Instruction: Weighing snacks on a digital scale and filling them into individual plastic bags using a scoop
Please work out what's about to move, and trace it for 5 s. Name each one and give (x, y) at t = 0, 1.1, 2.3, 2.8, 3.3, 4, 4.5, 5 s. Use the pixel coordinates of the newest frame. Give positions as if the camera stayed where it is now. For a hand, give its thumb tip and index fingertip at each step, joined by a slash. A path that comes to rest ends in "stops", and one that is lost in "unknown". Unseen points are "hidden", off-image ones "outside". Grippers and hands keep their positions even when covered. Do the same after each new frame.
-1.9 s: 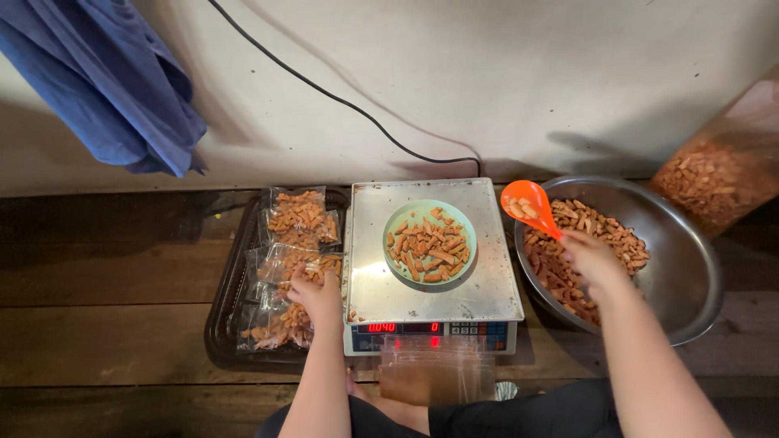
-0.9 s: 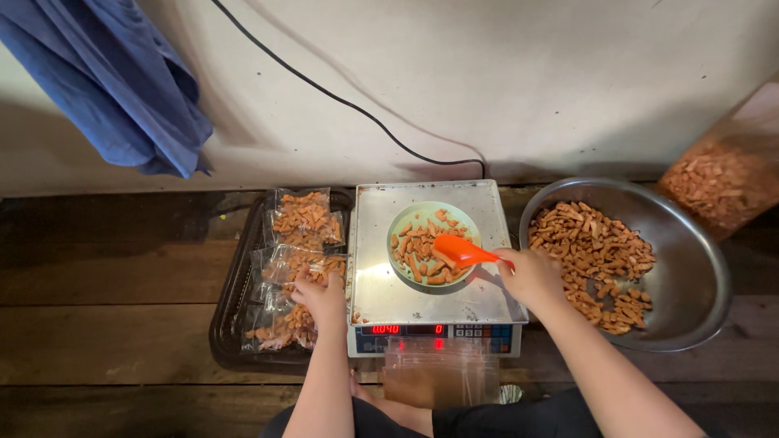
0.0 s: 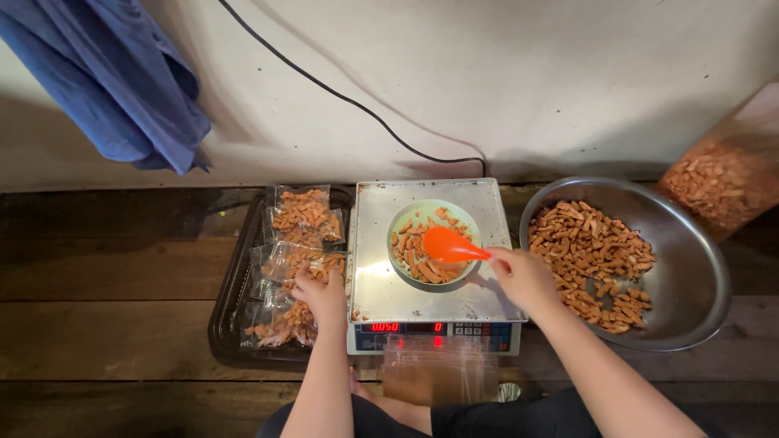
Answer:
orange plastic scoop: (454, 247) (458, 259) (461, 250) (449, 259) (440, 259) (562, 216) (610, 220) (431, 261)
left hand: (339, 273)/(311, 268) (338, 272)/(311, 267) (338, 275)/(312, 268) (339, 273)/(313, 267) (341, 272)/(315, 268) (334, 276)/(313, 268) (334, 274)/(313, 268) (376, 280)/(369, 260)
right hand: (490, 263)/(482, 255) (500, 262)/(489, 254) (499, 255)/(493, 252) (482, 265)/(479, 265) (474, 269)/(468, 264) (605, 239)/(599, 236) (649, 250)/(646, 240) (464, 272)/(460, 264)

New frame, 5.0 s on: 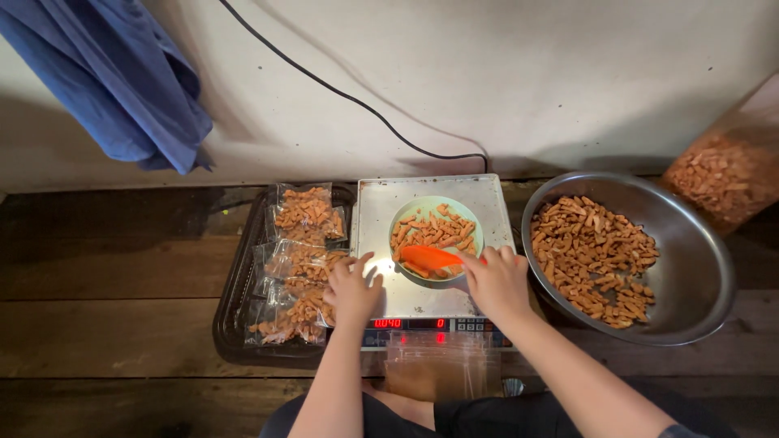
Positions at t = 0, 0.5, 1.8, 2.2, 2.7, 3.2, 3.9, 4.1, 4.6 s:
orange plastic scoop: (432, 258) (449, 258) (491, 230) (478, 241) (454, 248) (446, 228) (481, 240) (475, 233) (500, 228)
left hand: (378, 277)/(370, 257) (397, 288)/(392, 257) (373, 273)/(353, 250) (374, 272)/(353, 248) (373, 273)/(351, 250) (374, 273)/(352, 250) (371, 275)/(349, 251) (373, 284)/(353, 259) (430, 353)/(432, 341)
right hand: (465, 268)/(461, 260) (480, 268)/(476, 268) (525, 255)/(519, 241) (511, 257)/(502, 250) (495, 263)/(483, 252) (483, 258)/(471, 237) (522, 263)/(503, 246) (513, 266)/(494, 247) (545, 267)/(534, 245)

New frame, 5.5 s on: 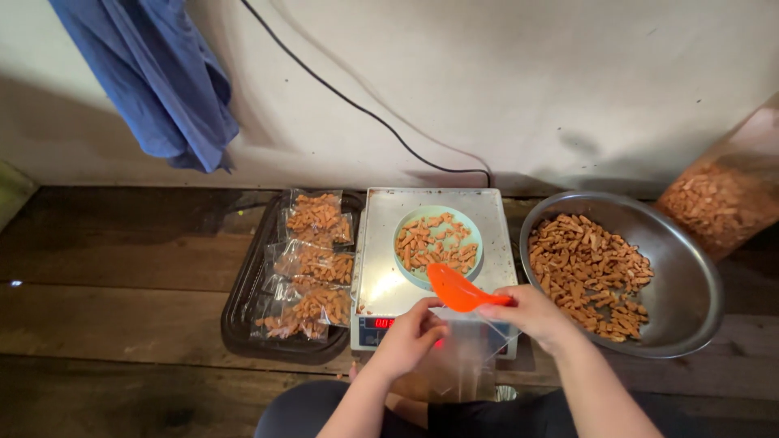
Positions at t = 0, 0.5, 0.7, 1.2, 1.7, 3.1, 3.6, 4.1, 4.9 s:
orange plastic scoop: (461, 292) (454, 242) (490, 265) (448, 313) (466, 258) (476, 236) (460, 239) (452, 238) (485, 242)
clear plastic bag: (460, 343) (430, 319) (427, 317) (421, 321) (381, 295) (352, 296) (354, 295) (363, 290) (364, 290)
left hand: (446, 330)/(447, 304) (462, 332)/(420, 274) (451, 320)/(418, 273) (462, 343)/(436, 277) (419, 304)/(388, 263) (394, 291)/(367, 258) (394, 292)/(368, 257) (407, 287)/(381, 252) (411, 285)/(378, 250)
right hand: (478, 313)/(480, 312) (481, 282)/(479, 273) (536, 275)/(536, 272) (467, 313)/(474, 308) (507, 275)/(513, 266) (506, 261)/(504, 250) (494, 265)/(491, 257) (485, 263)/(481, 257) (519, 261)/(515, 252)

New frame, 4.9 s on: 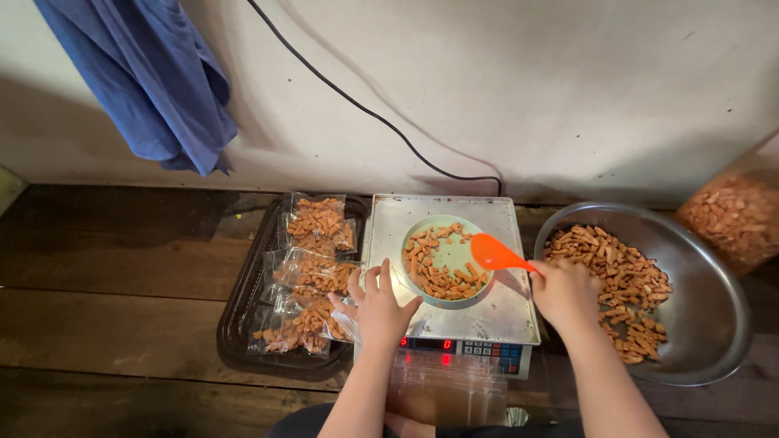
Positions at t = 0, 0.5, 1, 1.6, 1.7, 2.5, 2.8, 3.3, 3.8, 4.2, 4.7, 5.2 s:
orange plastic scoop: (498, 255) (491, 266) (489, 251) (446, 264) (443, 267) (469, 270) (465, 284) (491, 250) (477, 255) (450, 261) (448, 249) (487, 242)
right hand: (535, 277)/(530, 267) (529, 282)/(522, 277) (525, 275)/(517, 268) (491, 289)/(482, 278) (486, 294)/(478, 282) (514, 287)/(504, 277) (515, 294)/(504, 288) (523, 278)/(522, 269) (513, 280)/(506, 274) (498, 288)/(489, 277) (489, 284)/(483, 272) (519, 274)/(518, 265)

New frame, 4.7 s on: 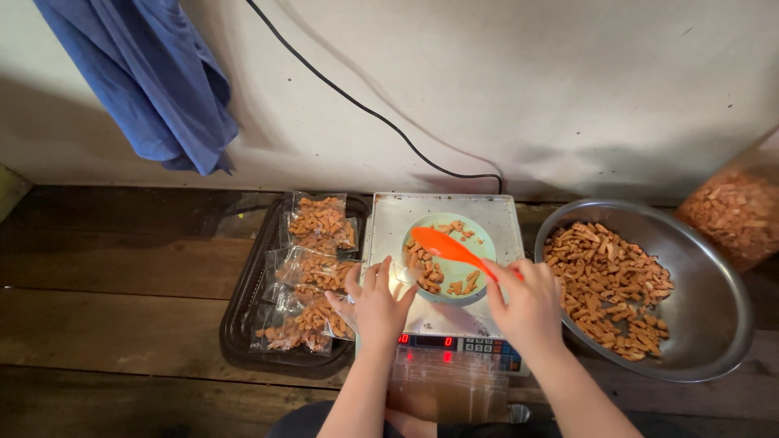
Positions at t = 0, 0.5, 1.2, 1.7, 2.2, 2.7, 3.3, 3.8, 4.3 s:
orange plastic scoop: (447, 247) (486, 240) (462, 271) (445, 260) (455, 272) (431, 261) (491, 249) (460, 272) (442, 263)
left hand: (415, 287)/(387, 262) (416, 291)/(379, 257) (415, 292)/(380, 259) (419, 299)/(386, 265) (416, 296)/(381, 259) (401, 294)/(365, 263) (407, 294)/(373, 263) (408, 295)/(375, 263) (417, 299)/(385, 267)
right hand: (488, 282)/(481, 270) (518, 272)/(517, 263) (501, 286)/(494, 282) (495, 282)/(487, 270) (496, 288)/(490, 284) (472, 294)/(460, 278) (529, 276)/(521, 266) (508, 287)/(498, 279) (497, 286)/(484, 272)

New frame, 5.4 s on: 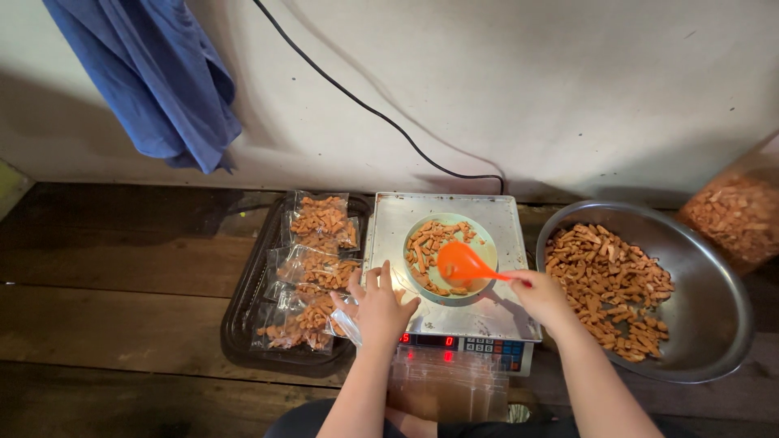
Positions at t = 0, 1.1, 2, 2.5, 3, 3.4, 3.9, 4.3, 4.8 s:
orange plastic scoop: (466, 264) (461, 279) (443, 251) (466, 252) (453, 270) (456, 268) (438, 266) (441, 259) (490, 232)
right hand: (509, 286)/(500, 276) (505, 291)/(493, 285) (489, 283)/(480, 272) (503, 278)/(498, 270) (494, 292)/(484, 283) (498, 290)/(489, 282) (486, 289)/(477, 278) (483, 287)/(475, 277) (515, 277)/(510, 256)

